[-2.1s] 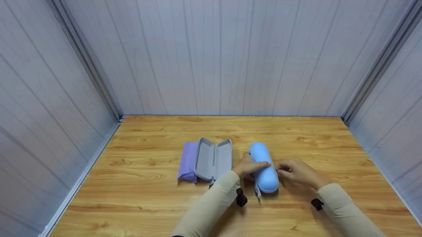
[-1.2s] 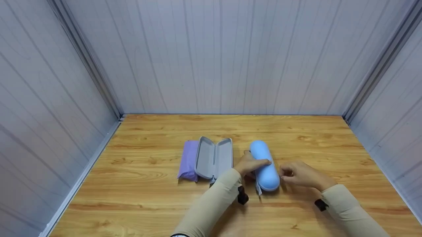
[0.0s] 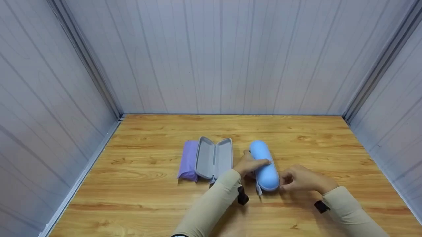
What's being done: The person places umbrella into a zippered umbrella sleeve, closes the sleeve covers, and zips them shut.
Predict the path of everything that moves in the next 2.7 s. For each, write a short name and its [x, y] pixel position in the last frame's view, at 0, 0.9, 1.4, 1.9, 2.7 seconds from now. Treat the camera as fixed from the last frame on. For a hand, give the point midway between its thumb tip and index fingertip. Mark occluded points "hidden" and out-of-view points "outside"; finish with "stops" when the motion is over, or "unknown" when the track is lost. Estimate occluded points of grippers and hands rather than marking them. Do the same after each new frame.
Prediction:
right hand: [280, 187] [275, 193] [273, 194] [273, 191] [273, 161]

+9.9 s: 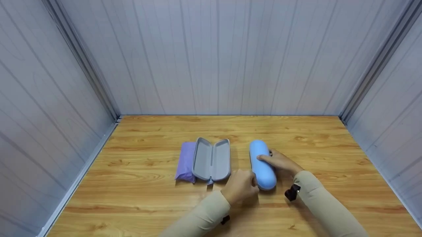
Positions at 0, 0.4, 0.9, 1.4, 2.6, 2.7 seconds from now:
left hand: [253, 184] [249, 180] [248, 177] stops

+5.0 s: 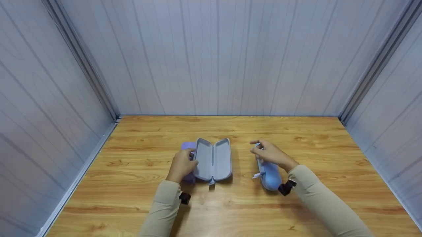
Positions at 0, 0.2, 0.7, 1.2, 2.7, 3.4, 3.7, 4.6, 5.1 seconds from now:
folded purple umbrella: [187, 162] [187, 162] [187, 162] [187, 162] [189, 162] [189, 162] [190, 162] [197, 153] [209, 158]
left hand: [193, 154] [193, 155] [197, 160] [201, 165] [183, 157] [186, 160] [187, 158] [192, 148] [204, 154]
right hand: [247, 145] [242, 146] [234, 145] [227, 148] stops

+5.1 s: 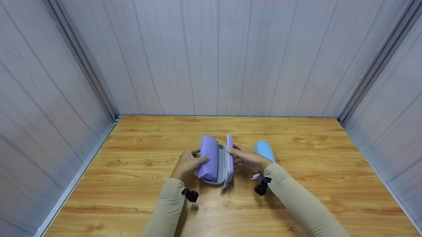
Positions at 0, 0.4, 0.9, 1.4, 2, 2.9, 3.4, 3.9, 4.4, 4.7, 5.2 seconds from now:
left hand: [204, 154] [208, 155] [208, 157] [208, 158] [203, 168] [204, 172] [205, 169] [205, 167] [209, 165] [208, 157] [207, 148]
right hand: [226, 147] [226, 146] [226, 146] [226, 146] [227, 146] [225, 145] [220, 152] [218, 155] stops

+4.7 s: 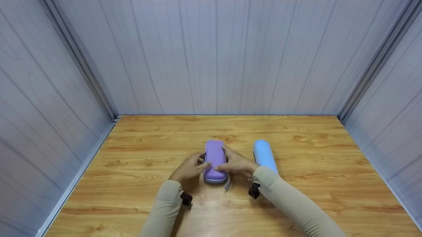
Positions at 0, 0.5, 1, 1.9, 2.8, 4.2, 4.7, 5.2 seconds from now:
left hand: [208, 157] [207, 147] [208, 145] [210, 142] [208, 147] [206, 162] stops

